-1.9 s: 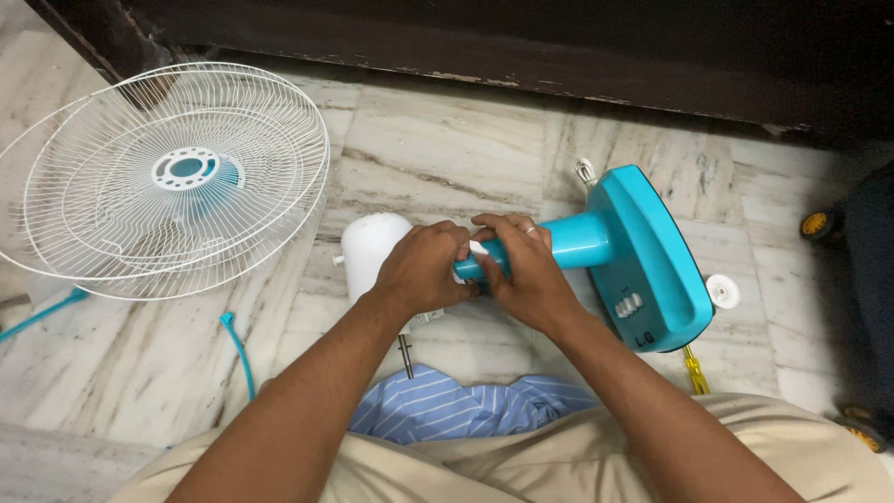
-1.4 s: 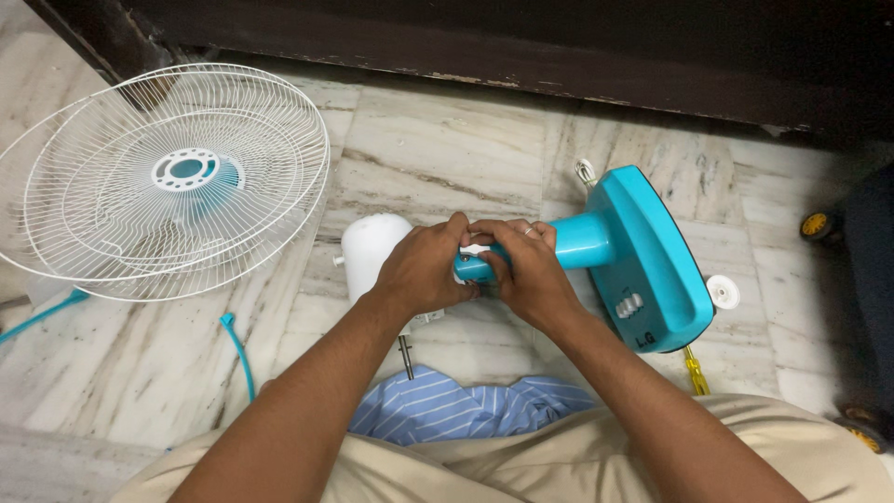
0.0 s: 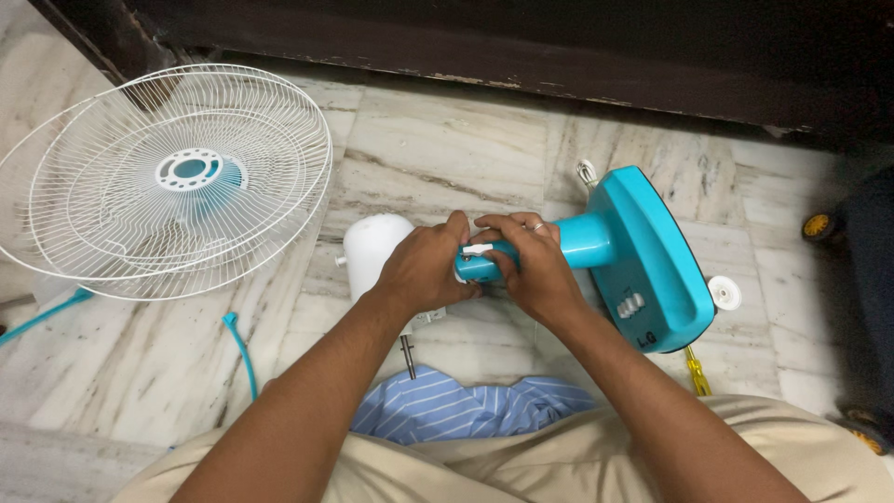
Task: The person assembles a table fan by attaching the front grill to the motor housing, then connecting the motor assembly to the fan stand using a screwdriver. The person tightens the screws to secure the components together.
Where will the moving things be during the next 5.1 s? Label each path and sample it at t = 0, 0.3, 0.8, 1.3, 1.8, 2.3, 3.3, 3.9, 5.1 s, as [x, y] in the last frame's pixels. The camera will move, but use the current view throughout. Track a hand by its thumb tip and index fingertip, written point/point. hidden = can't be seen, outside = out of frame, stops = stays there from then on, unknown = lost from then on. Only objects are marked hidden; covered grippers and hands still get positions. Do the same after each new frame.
left hand: [475, 297]/[459, 248] [473, 300]/[450, 278] [474, 297]/[462, 240] [475, 299]/[459, 252] [473, 299]/[456, 269] [474, 297]/[464, 237] [474, 299]/[462, 249] [476, 297]/[471, 224] [473, 301]/[451, 272]
right hand: [488, 257]/[478, 221] [502, 253]/[488, 219] [506, 261]/[483, 223] [508, 260]/[486, 221] [520, 255]/[493, 219] [505, 266]/[480, 223] [511, 262]/[487, 219] [514, 262]/[491, 215] [515, 255]/[489, 220]

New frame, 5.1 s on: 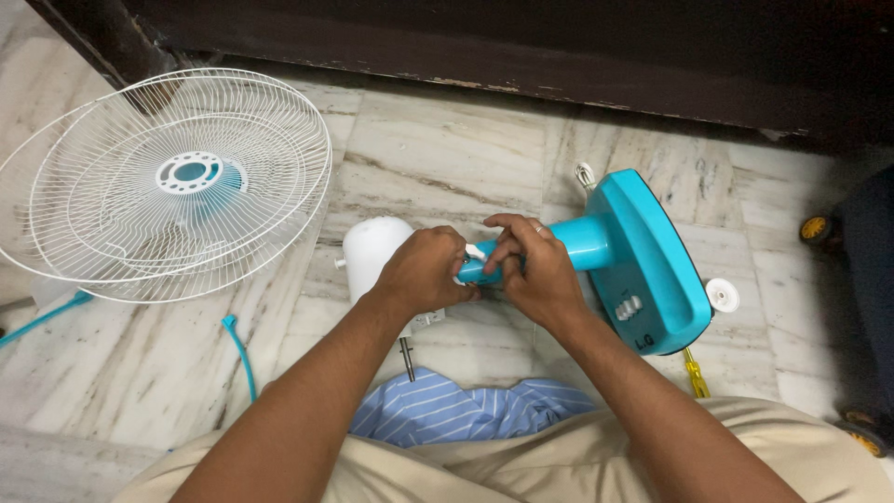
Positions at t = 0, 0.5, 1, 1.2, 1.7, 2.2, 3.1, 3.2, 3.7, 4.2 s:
teal fan stand with white motor: [563, 246] [567, 245] [563, 246] [566, 246] [560, 246] [563, 246] [567, 245] [568, 245] [583, 243] [592, 260]
small white wing knob bolt: [475, 251] [478, 248] [473, 247] [478, 251] [475, 250] [481, 242] [489, 225] [489, 225] [499, 228] [755, 194]
left hand: [472, 303]/[450, 274] [474, 300]/[459, 258] [477, 299]/[472, 232] [474, 302]/[454, 265] [470, 299]/[456, 266] [474, 300]/[467, 255] [485, 237]/[481, 233] [483, 233]/[480, 231] [499, 224]/[487, 230] [685, 260]/[675, 220]
right hand: [513, 257]/[488, 222] [523, 250]/[501, 215] [509, 259]/[487, 224] [517, 259]/[492, 223] [485, 275]/[476, 237] [489, 255]/[484, 229] [493, 237]/[500, 212] [490, 239]/[492, 209] [497, 235]/[500, 220] [740, 196]/[767, 169]

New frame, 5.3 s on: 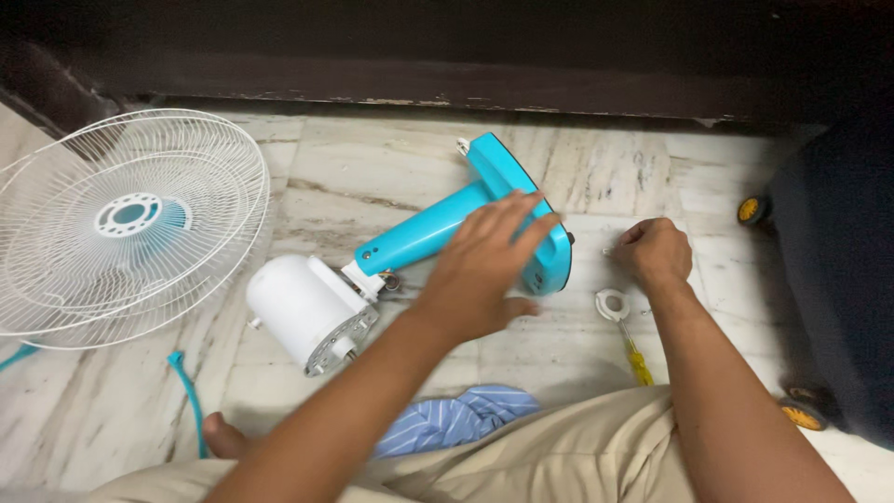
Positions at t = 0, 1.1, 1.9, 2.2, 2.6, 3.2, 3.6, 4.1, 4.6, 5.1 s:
teal fan stand with white motor: [440, 228] [440, 232] [448, 241] [455, 247] [459, 252] [460, 252] [455, 253] [455, 253] [461, 250] [462, 256]
left hand: [534, 315]/[554, 223] [378, 304]/[382, 247] [381, 320]/[392, 262] [381, 328]/[400, 267] [385, 325]/[402, 267] [399, 321]/[398, 272] [401, 319]/[355, 246] [351, 281]/[278, 254] [300, 247]/[316, 273] [265, 203]/[290, 247]
right hand: [626, 251]/[626, 245] [443, 279]/[439, 247] [440, 306]/[425, 259] [450, 307]/[426, 258] [438, 300]/[422, 254] [440, 297]/[428, 250] [460, 285]/[424, 249] [453, 277]/[419, 247] [456, 273]/[419, 240] [452, 276]/[434, 225]

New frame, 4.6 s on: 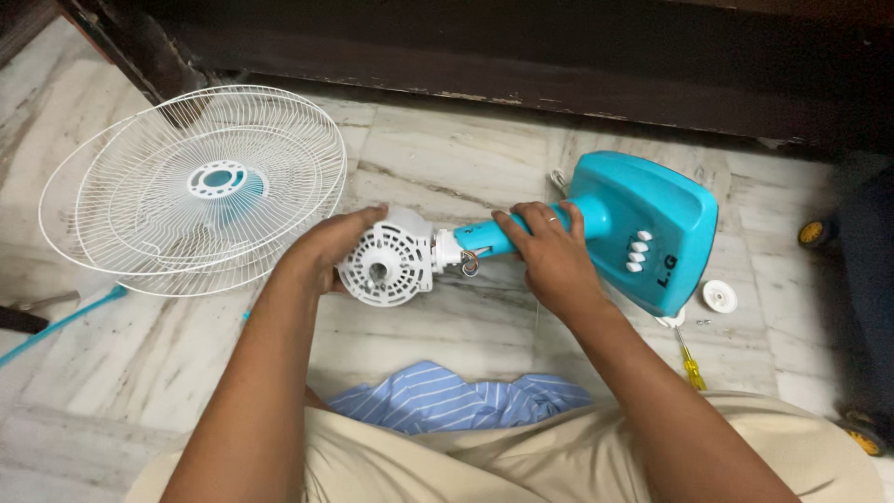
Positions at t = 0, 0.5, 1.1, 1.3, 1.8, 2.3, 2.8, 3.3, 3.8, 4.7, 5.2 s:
teal fan stand with white motor: [538, 228] [541, 233] [548, 224] [547, 225] [534, 255] [533, 274] [530, 254] [542, 255] stops
yellow-handled screwdriver: [689, 363] [689, 363] [689, 363] [689, 363] [689, 363] [689, 363] [689, 363] [698, 366] [707, 368] [608, 303] [530, 251]
left hand: [386, 209]/[393, 236] [367, 161]/[372, 209] [445, 250]/[398, 192] [452, 250]/[406, 189] [409, 249]/[380, 226] [416, 267]/[402, 269] [415, 245]/[400, 259] [426, 209]/[394, 186] [530, 270]/[535, 237] [471, 282]/[480, 228] [477, 289]/[481, 238]
right hand: [531, 250]/[499, 213] [527, 253]/[517, 201] [525, 254]/[527, 211] [543, 245]/[530, 203] [518, 272]/[503, 237] [492, 318]/[479, 250] [496, 294]/[481, 238] [589, 194]/[596, 175] [691, 335]/[702, 347] [697, 184]/[689, 180] [526, 264]/[529, 244]

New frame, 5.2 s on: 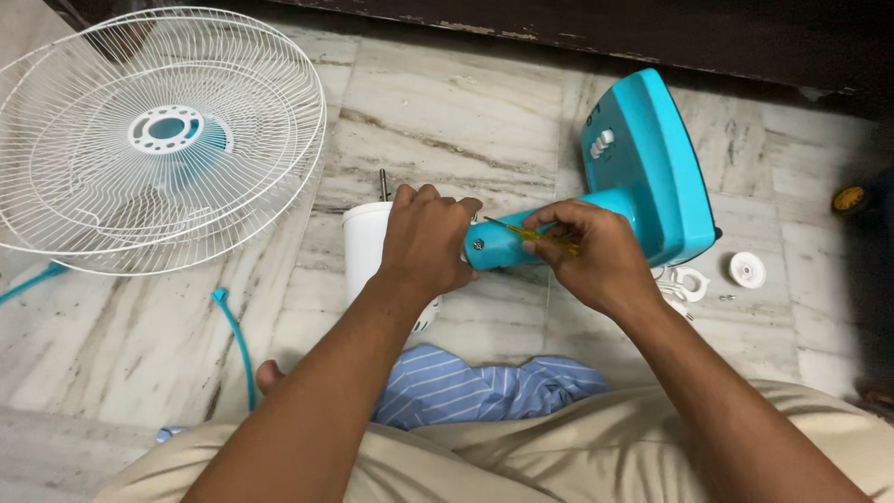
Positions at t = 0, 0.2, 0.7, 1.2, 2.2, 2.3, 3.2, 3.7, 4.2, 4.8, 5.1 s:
yellow-handled screwdriver: [538, 236] [533, 227] [541, 210] [541, 214] [562, 201] [569, 194] [527, 216] [529, 215] [522, 222] stops
left hand: [469, 273]/[475, 217] [476, 276]/[473, 223] [476, 290]/[483, 222] [481, 290]/[483, 231] [481, 284]/[475, 208] [482, 278]/[475, 222] [494, 224]/[464, 220] [489, 216]/[472, 224] [493, 223]/[466, 232] [485, 234]/[461, 239] [487, 242]/[467, 245]
right hand: [526, 246]/[529, 224] [524, 242]/[526, 221] [540, 220]/[559, 165] [522, 223]/[550, 167] [544, 198]/[552, 153] [551, 196]/[548, 157] [528, 282]/[509, 226] [529, 286]/[508, 226] [535, 282]/[502, 231] [523, 284]/[493, 232] [522, 284]/[495, 234]

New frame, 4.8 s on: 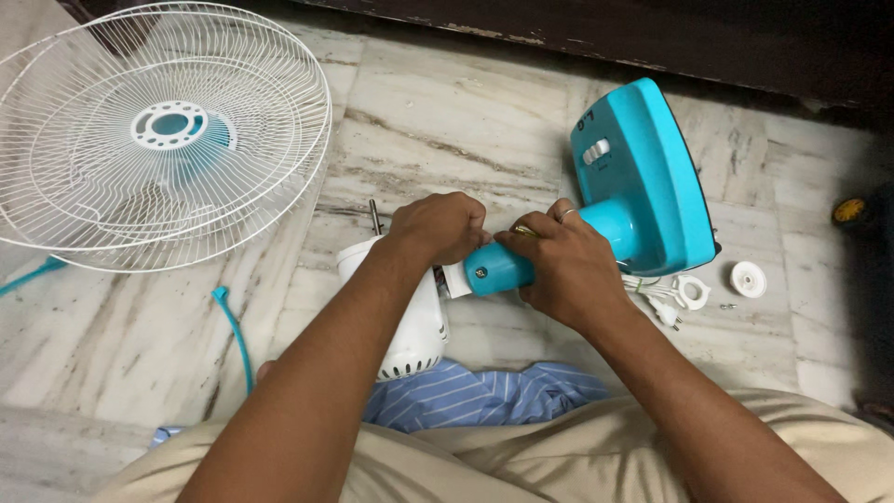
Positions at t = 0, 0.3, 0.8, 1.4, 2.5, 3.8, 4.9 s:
left hand: [489, 239]/[464, 244] [491, 248]/[471, 249] [470, 243]/[476, 240] [485, 240]/[479, 230] [467, 249]/[470, 244] [476, 247]/[485, 228] [496, 224]/[494, 221]

